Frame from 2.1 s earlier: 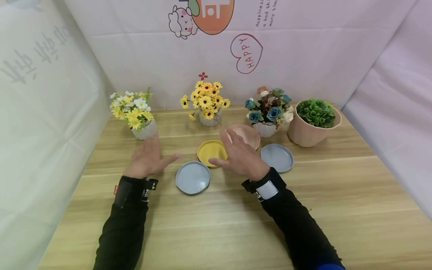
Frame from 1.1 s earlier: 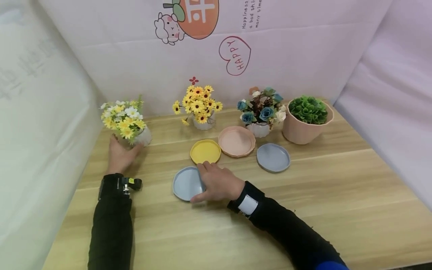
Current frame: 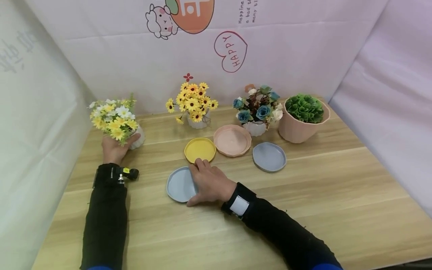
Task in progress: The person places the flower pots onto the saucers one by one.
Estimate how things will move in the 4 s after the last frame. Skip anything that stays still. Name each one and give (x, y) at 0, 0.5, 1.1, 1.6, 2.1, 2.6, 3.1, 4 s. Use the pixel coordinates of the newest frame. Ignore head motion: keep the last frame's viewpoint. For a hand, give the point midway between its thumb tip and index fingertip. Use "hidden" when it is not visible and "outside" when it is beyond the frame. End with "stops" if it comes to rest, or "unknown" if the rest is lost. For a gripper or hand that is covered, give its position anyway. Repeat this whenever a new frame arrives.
white pot of yellow and white flowers: (120, 125) (121, 126) (122, 129) (124, 133) (127, 137) hidden hidden (149, 150)
left hand: (135, 126) (135, 128) (137, 130) (138, 134) (140, 138) unknown

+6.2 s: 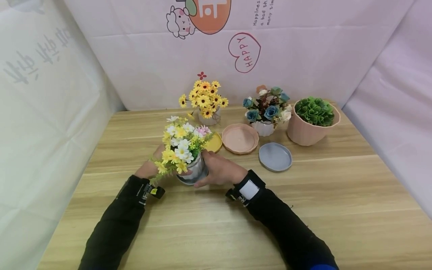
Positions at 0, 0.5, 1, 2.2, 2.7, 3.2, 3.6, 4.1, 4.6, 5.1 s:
white pot of yellow and white flowers: (186, 151) (187, 152) (185, 152) (166, 144) (160, 137) (158, 131) (155, 126) (154, 121) stops
gray-blue saucer: (192, 170) (191, 169) (190, 170) (172, 161) (166, 155) (164, 149) (162, 145) (161, 139) stops
right hand: (200, 168) (200, 177) (200, 171) (182, 154) (179, 147) (175, 142) (173, 137) (171, 133) (170, 131) (171, 136)

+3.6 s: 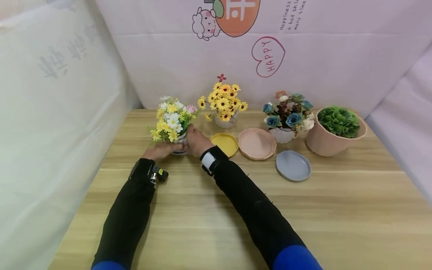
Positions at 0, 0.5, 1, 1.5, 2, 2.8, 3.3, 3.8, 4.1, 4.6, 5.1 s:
gray-blue saucer: (180, 145) (179, 139) stops
left hand: (183, 144) (183, 139) (180, 136) (178, 138) (175, 151) (211, 129) (221, 117) (225, 115) (224, 115) (223, 116) (220, 122)
right hand: (189, 137) (188, 133) (187, 131) (188, 136) (222, 149) (229, 156) (225, 149) (224, 144) (225, 144) (227, 147) (228, 151)

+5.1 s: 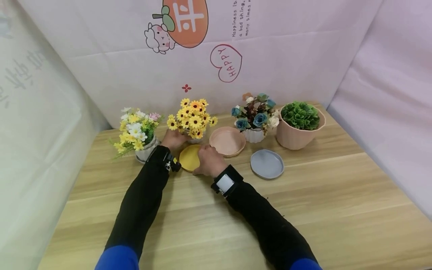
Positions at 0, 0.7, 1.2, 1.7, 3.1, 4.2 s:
white pot of yellow sunflowers: (193, 121) (188, 129) (186, 134) hidden (179, 152) (178, 151)
yellow saucer: (194, 158) (196, 164) (199, 172) (202, 179) (202, 186) (202, 185)
left hand: (192, 131) (189, 137) (187, 139) unknown
right hand: (201, 159) (205, 167) (208, 171) (213, 177) (212, 184) (211, 184)

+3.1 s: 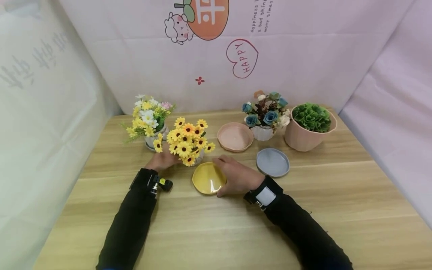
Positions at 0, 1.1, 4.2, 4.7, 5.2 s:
white pot of yellow sunflowers: (188, 143) (187, 142) (203, 166) (198, 159) (195, 151)
yellow saucer: (209, 178) (209, 177) hidden (203, 173) (200, 165)
right hand: (218, 177) (217, 177) (213, 175) (208, 168) (203, 159)

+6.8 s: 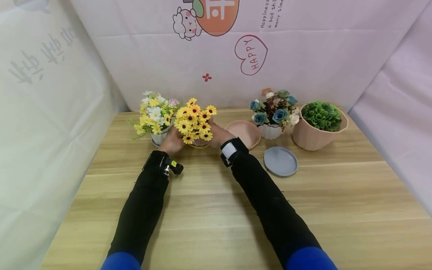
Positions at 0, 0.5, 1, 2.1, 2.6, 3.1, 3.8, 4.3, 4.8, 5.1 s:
white pot of yellow sunflowers: (195, 124) (194, 119) stops
left hand: (187, 129) (183, 129) (183, 125) (187, 138) (201, 150) (242, 137) (274, 122) stops
right hand: (203, 128) (199, 125) (198, 122) (230, 142) (283, 156) (284, 162) (284, 164) stops

